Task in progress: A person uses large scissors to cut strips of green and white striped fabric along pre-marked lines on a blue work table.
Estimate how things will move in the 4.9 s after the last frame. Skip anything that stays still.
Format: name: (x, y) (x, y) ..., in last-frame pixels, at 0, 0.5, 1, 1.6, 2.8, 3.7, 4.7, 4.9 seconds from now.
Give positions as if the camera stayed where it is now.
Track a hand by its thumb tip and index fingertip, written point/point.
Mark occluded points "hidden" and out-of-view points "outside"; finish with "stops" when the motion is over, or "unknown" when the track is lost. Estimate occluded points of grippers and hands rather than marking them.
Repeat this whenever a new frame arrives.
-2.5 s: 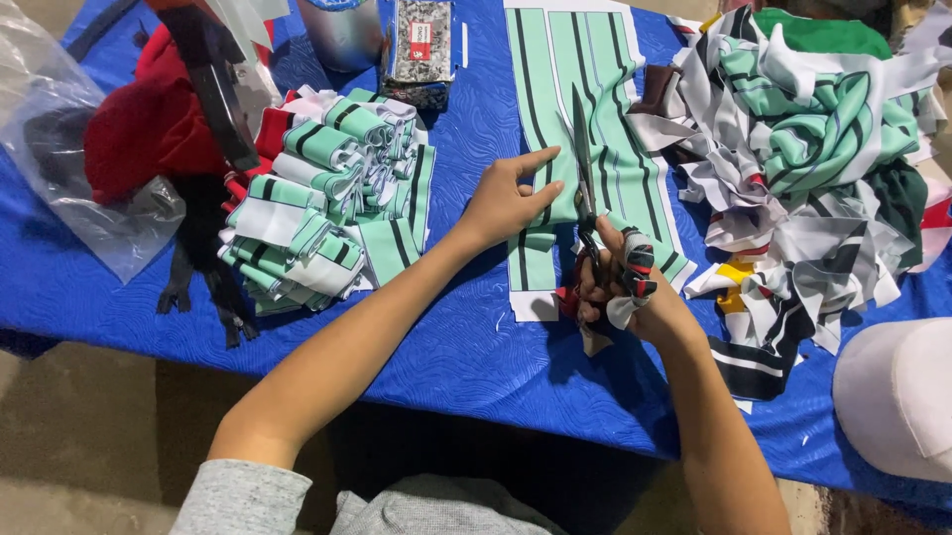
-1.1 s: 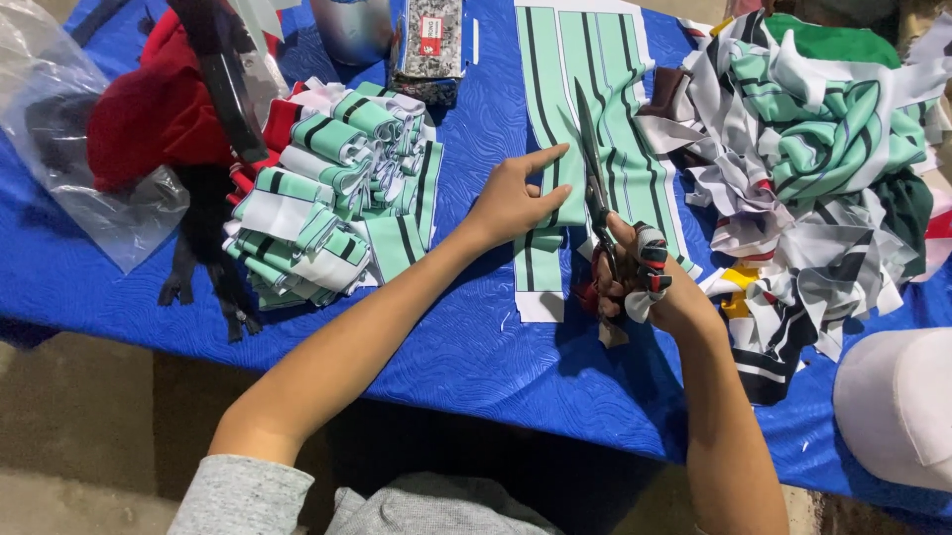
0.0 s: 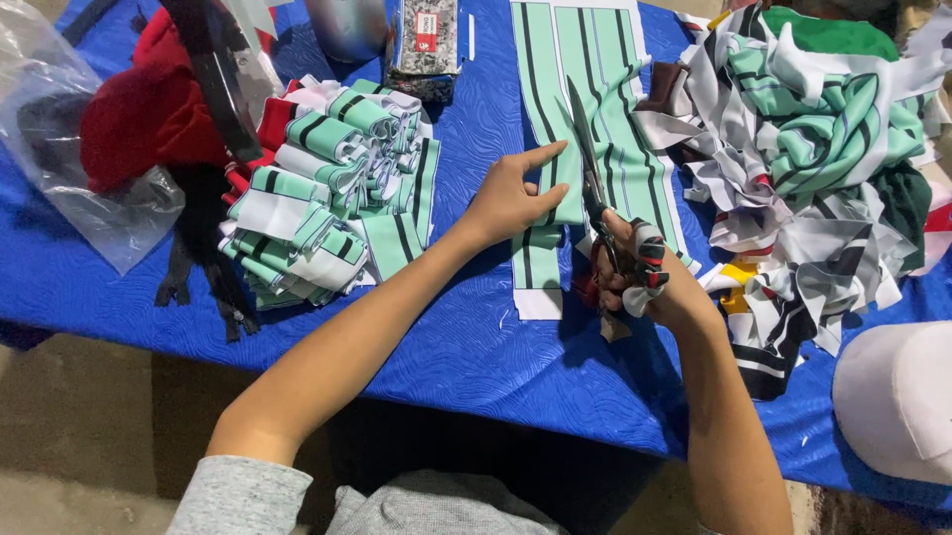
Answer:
large black scissors with cloth-wrapped handles: (597, 213) (596, 209) (597, 199) (597, 196) (592, 191) (597, 202) (599, 211) (600, 211)
left hand: (562, 191)/(569, 141) (564, 192)/(571, 142) (564, 191)/(572, 144) (564, 194)/(570, 144) (562, 197)/(570, 149) (555, 152)/(533, 132) (556, 159)/(568, 158) (561, 159)/(570, 160)
right hand: (587, 203)/(596, 263) (592, 199)/(596, 258) (594, 193)/(594, 251) (600, 197)/(593, 253) (595, 193)/(585, 242) (598, 194)/(590, 259) (590, 208)/(593, 267) (591, 219)/(586, 269)

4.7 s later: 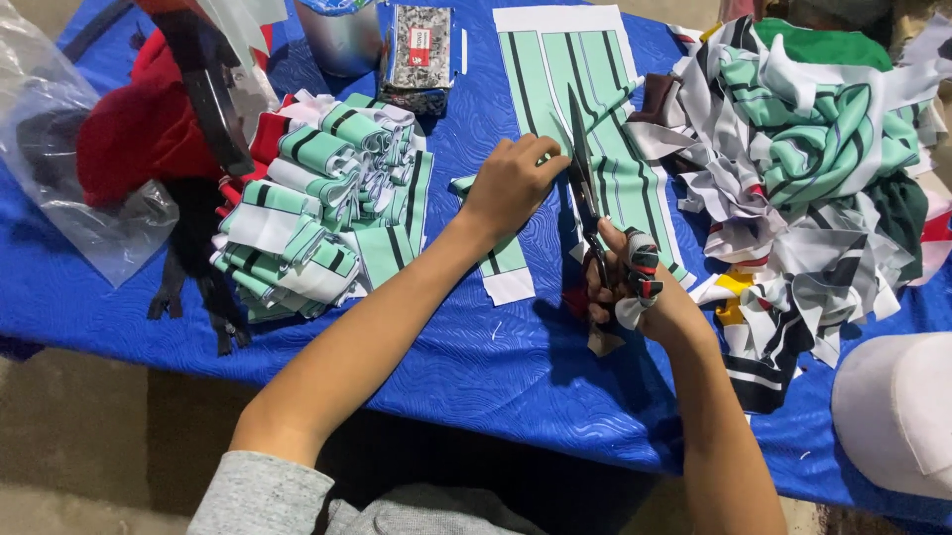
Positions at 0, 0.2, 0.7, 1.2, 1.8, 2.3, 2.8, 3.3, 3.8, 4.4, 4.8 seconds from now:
left hand: (549, 169)/(560, 167) (553, 169)/(562, 170) (554, 173)/(567, 168) (554, 173)/(566, 173) (554, 173)/(563, 173) (555, 175)/(565, 173) (554, 174)/(563, 175) (555, 174)/(563, 174) (553, 184)/(556, 188) (544, 150)/(519, 140) (566, 142)/(543, 121)
right hand: (580, 218)/(584, 278) (581, 229)/(578, 279) (586, 223)/(581, 276) (582, 229)/(576, 270) (587, 240)/(580, 265) (599, 233)/(587, 271) (581, 233)/(589, 282) (574, 234)/(583, 281) (584, 235)/(593, 281) (587, 233)/(596, 280) (582, 228)/(589, 279)

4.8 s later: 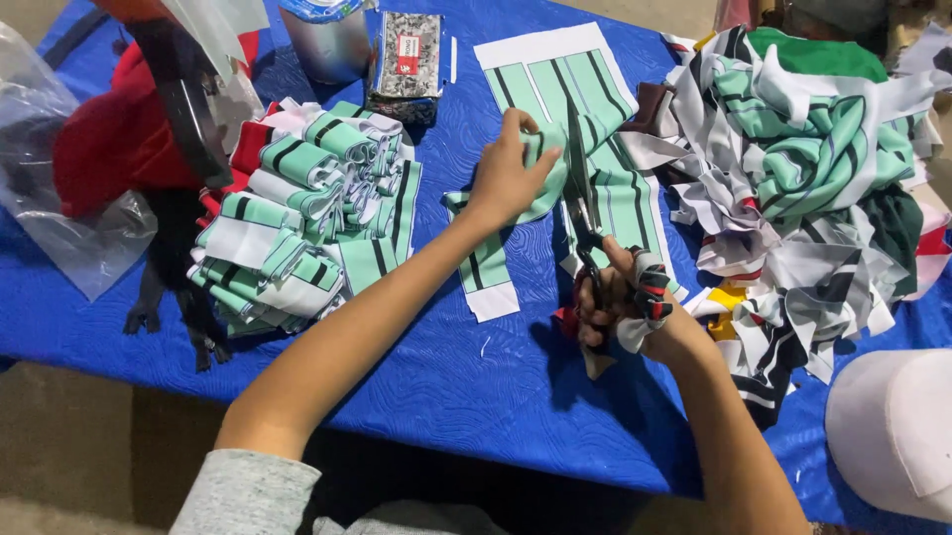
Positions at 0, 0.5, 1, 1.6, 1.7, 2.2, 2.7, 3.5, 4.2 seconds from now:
large black scissors with cloth-wrapped handles: (586, 238) (574, 259) (575, 272) stops
mint green striped fabric panel with white border: (574, 160) (560, 178) (557, 183) stops
left hand: (557, 153)/(534, 132) (524, 190)/(527, 167) (537, 205)/(529, 174) (542, 226)/(526, 184) stops
right hand: (572, 243)/(580, 295) (581, 273)/(588, 321) (589, 284)/(594, 334) (590, 285)/(595, 339) (588, 281)/(593, 337) (590, 281)/(593, 339) (587, 282)/(591, 343) stops

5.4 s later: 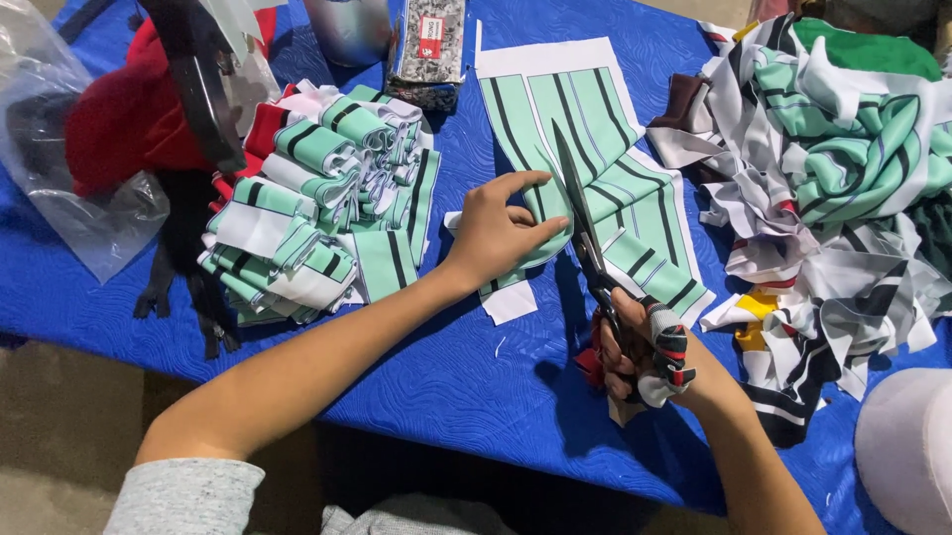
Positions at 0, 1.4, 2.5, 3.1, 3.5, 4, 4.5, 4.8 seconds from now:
large black scissors with cloth-wrapped handles: (595, 273) (593, 259) (589, 246) (589, 243) (586, 240) (585, 240) (583, 236) (582, 233)
right hand: (601, 274)/(606, 353) (597, 269)/(602, 344) (596, 262)/(599, 336) (601, 258)/(601, 333) (599, 250)/(595, 327) (602, 246)/(595, 324) (607, 242)/(599, 321) (604, 234)/(593, 315)

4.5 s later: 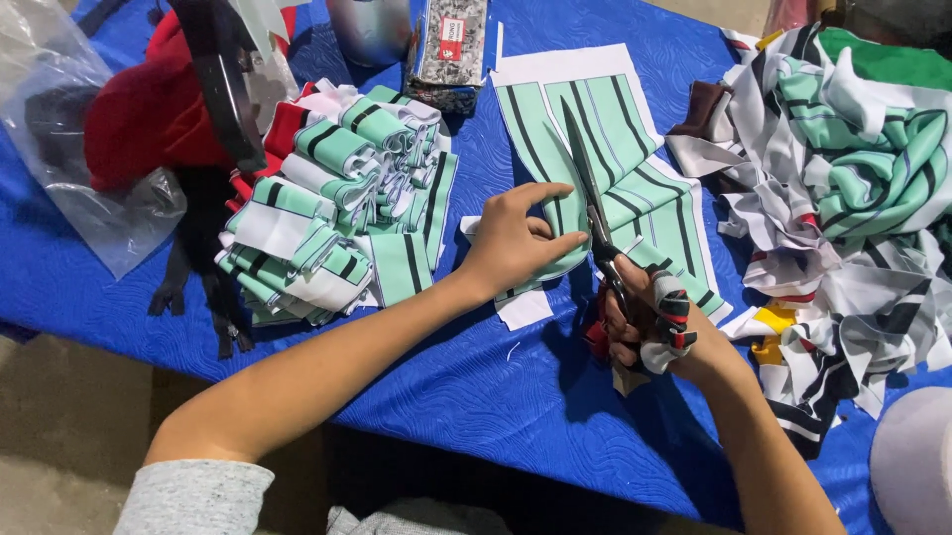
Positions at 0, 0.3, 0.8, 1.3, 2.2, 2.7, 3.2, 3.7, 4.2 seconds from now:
large black scissors with cloth-wrapped handles: (602, 245) (601, 242) (599, 239) (695, 343) (681, 237) (654, 350) (615, 273) (621, 271) (625, 275)
mint green striped fabric panel with white border: (597, 184) (596, 183) (595, 184) (596, 184) (604, 185) (611, 192) (611, 193) stops
left hand: (580, 238)/(572, 188) (581, 237)/(572, 189) (578, 235)/(572, 188) (552, 215)/(558, 173) (556, 197)/(554, 159) (563, 180)/(565, 169) (575, 206)/(584, 201) (598, 232)/(584, 227) (587, 178)/(562, 123)
right hand: (627, 253)/(616, 332) (624, 245)/(610, 325) (629, 239)/(612, 321) (767, 385)/(749, 452) (744, 231)/(675, 307) (725, 383)/(692, 463) (655, 283)/(618, 364) (653, 290)/(625, 362) (663, 285)/(630, 358)

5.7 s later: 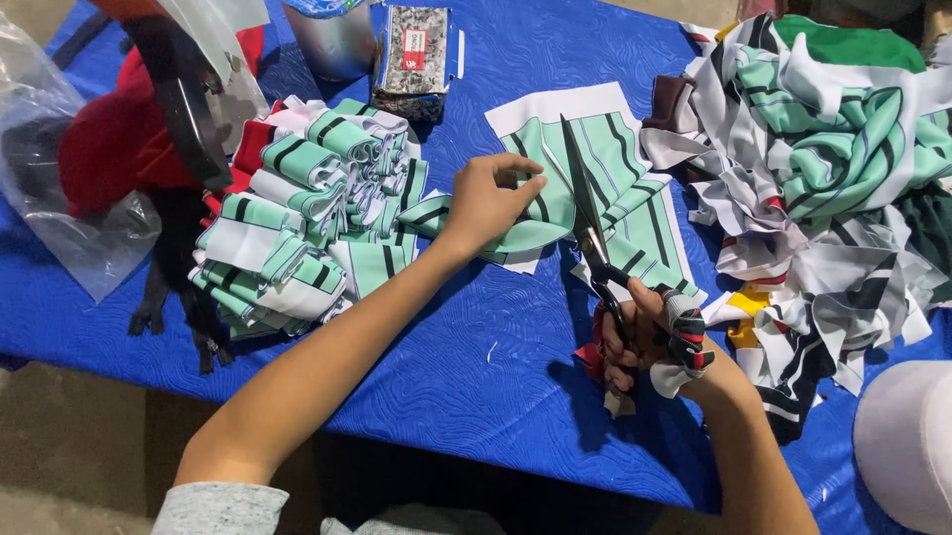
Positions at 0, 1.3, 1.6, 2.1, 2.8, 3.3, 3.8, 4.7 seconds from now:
left hand: (539, 185)/(541, 170) (548, 204)/(533, 167) (547, 206)/(532, 169) (546, 207)/(531, 165) (548, 208)/(531, 161) (545, 206)/(528, 157) (546, 207)/(527, 156) (547, 205)/(525, 149)
right hand: (625, 276)/(601, 346) (617, 280)/(610, 347) (616, 279)/(608, 348) (620, 280)/(616, 352) (579, 275)/(608, 342) (577, 274)/(606, 339) (573, 270)/(600, 334) (577, 264)/(602, 327)

